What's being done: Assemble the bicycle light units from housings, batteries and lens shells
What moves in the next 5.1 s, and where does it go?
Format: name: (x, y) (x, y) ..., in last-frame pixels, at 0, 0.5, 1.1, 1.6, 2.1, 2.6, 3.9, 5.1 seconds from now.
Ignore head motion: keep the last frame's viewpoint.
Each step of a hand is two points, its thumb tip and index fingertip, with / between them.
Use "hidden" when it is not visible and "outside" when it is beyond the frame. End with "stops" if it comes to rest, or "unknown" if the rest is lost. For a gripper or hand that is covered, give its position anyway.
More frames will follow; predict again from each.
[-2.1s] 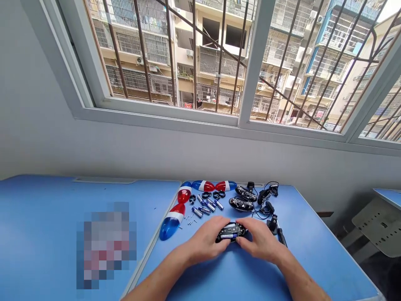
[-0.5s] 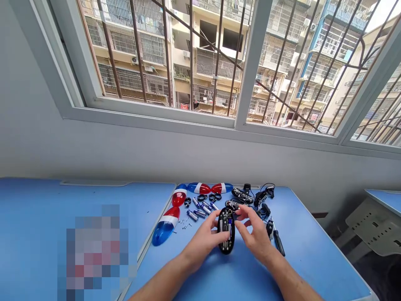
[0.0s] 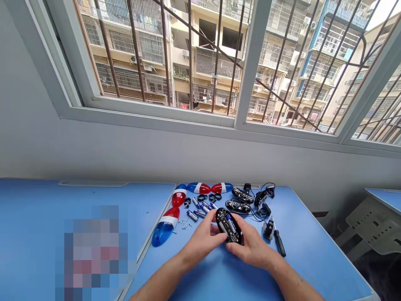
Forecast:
black oval light housing: (229, 227) (230, 240) (230, 239) (231, 240) (231, 241) (230, 241) (230, 238) (232, 235)
blue and silver battery: (231, 226) (231, 236) (232, 236) (234, 237) (234, 237) (233, 238) (232, 235) hidden
right hand: (229, 248)/(223, 216) (237, 260)/(223, 228) (236, 258)/(224, 224) (234, 247)/(226, 230) (233, 251)/(226, 235) (233, 250)/(225, 235) (233, 245)/(225, 233) (232, 232)/(229, 231)

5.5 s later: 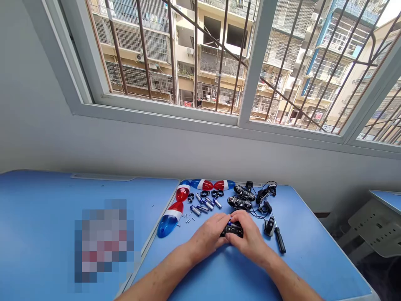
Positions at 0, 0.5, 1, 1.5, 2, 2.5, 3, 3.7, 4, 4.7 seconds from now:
black oval light housing: (232, 230) (231, 230) (228, 227) (227, 231) (226, 235) (227, 238) (230, 237) (228, 236) (228, 236) (222, 239)
blue and silver battery: hidden hidden (228, 224) (229, 227) (229, 233) (228, 233) (232, 233) (230, 232) (230, 233) (224, 234)
left hand: (229, 237)/(234, 226) (228, 237)/(232, 230) (220, 238)/(229, 211) (221, 251)/(228, 211) (226, 261)/(230, 210) (227, 258)/(233, 209) (233, 252)/(238, 216) (230, 252)/(236, 219) (229, 252)/(237, 221) (224, 259)/(229, 217)
right hand: (232, 235)/(231, 227) (231, 236)/(231, 228) (232, 240)/(229, 221) (228, 249)/(235, 237) (232, 250)/(231, 238) (236, 227)/(226, 224) (235, 226)/(225, 223) (237, 223)/(228, 222) (236, 222)/(228, 221) (230, 225)/(223, 226)

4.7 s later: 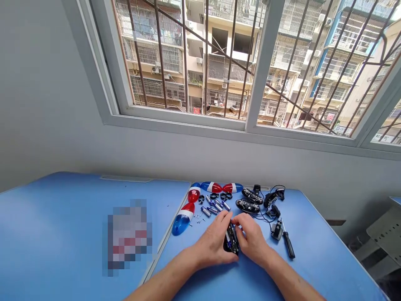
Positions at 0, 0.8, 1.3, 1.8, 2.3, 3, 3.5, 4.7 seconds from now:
left hand: (234, 259)/(238, 219) (236, 260)/(238, 221) (237, 258)/(240, 228) (238, 259)/(242, 226) (237, 260)/(242, 228) (238, 257)/(241, 225) (237, 256)/(241, 229) (239, 258)/(241, 229)

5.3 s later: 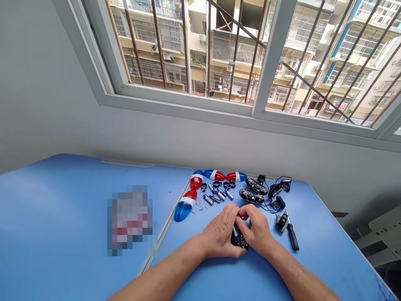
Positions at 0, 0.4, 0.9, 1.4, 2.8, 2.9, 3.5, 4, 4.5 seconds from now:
blue and silver battery: (239, 226) (240, 221) (239, 220) (240, 220) (239, 220) (239, 219) (248, 208) (251, 206) (232, 188)
left hand: (239, 246)/(243, 220) (239, 244)/(243, 217) (240, 245)/(243, 217) (239, 244)/(243, 217) (239, 244)/(242, 217) (240, 244)/(242, 217) (241, 245)/(240, 217) (248, 256)/(242, 222) (247, 262)/(244, 221)
right hand: (239, 217)/(240, 221) (240, 218)/(240, 215) (237, 220)/(239, 215) (238, 217)/(240, 214) (233, 221)/(242, 221) (233, 221)/(243, 221) (246, 200)/(245, 204) (247, 205)/(248, 199) (233, 187)/(233, 188)

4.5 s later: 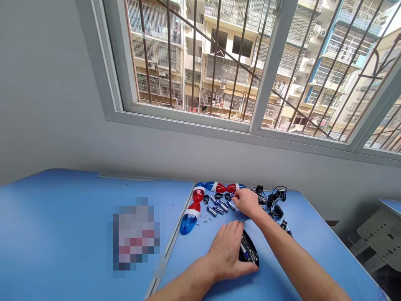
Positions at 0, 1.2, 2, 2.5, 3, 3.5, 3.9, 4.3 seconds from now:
black oval light housing: (248, 249) (243, 246) (245, 240) (246, 236) (246, 243) (242, 241) (240, 237) (242, 239)
left hand: (254, 270)/(247, 230) (247, 272)/(247, 217) (231, 254)/(245, 213) (236, 249)/(243, 226) (235, 253)/(243, 230) (235, 255)/(239, 236) (234, 247)/(239, 229) (235, 249)/(242, 227)
right hand: (235, 198)/(234, 199) (239, 203)/(233, 204) (250, 219)/(243, 216) (259, 227)/(255, 231) (257, 264)/(252, 242) (252, 264)/(248, 241) (259, 257)/(253, 240) (248, 255)/(243, 225)

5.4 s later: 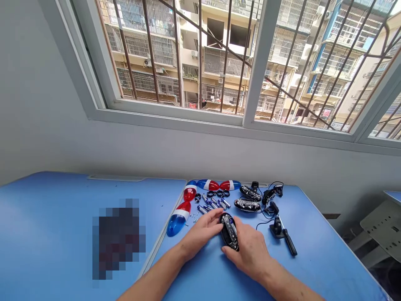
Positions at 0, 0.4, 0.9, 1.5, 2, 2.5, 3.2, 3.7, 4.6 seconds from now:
black oval light housing: (229, 232) (227, 230) (224, 231) (227, 235) (229, 233) (230, 232) (235, 228) stops
left hand: (225, 227)/(227, 209) (227, 219)/(227, 207) (226, 222)/(226, 207) (226, 229)/(230, 215) (141, 209)/(118, 202) (141, 217)/(129, 207) (146, 210)/(120, 198) unknown
right hand: (227, 250)/(231, 218) (223, 246)/(229, 214) (233, 233)/(228, 218) (228, 248)/(224, 219) (230, 244)/(226, 219) (231, 244)/(227, 218) (239, 241)/(233, 215) stops

